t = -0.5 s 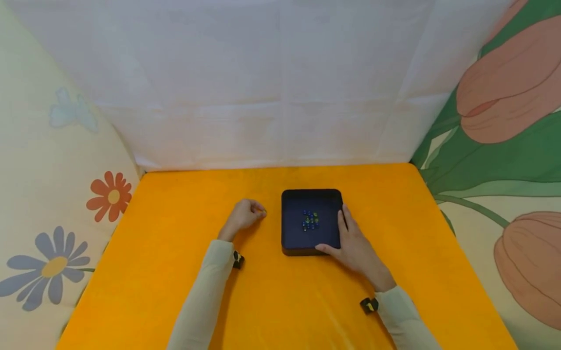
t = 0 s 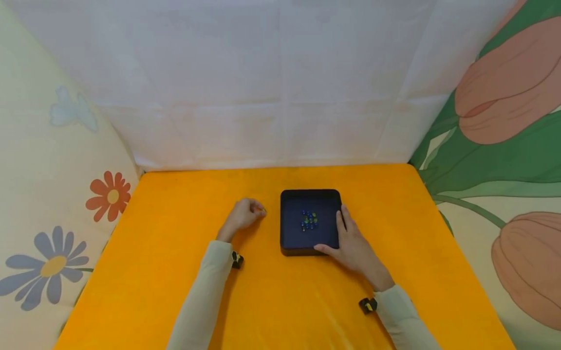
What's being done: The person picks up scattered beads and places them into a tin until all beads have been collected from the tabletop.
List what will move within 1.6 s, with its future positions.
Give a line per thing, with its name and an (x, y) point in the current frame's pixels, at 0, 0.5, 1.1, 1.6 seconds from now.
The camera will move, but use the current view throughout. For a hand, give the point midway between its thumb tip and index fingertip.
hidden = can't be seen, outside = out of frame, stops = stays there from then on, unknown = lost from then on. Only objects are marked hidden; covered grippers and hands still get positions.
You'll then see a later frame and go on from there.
small green glass bead: (264, 212) (268, 205) (285, 191) (308, 188)
left hand: (255, 211) (260, 204) (276, 193) (300, 190)

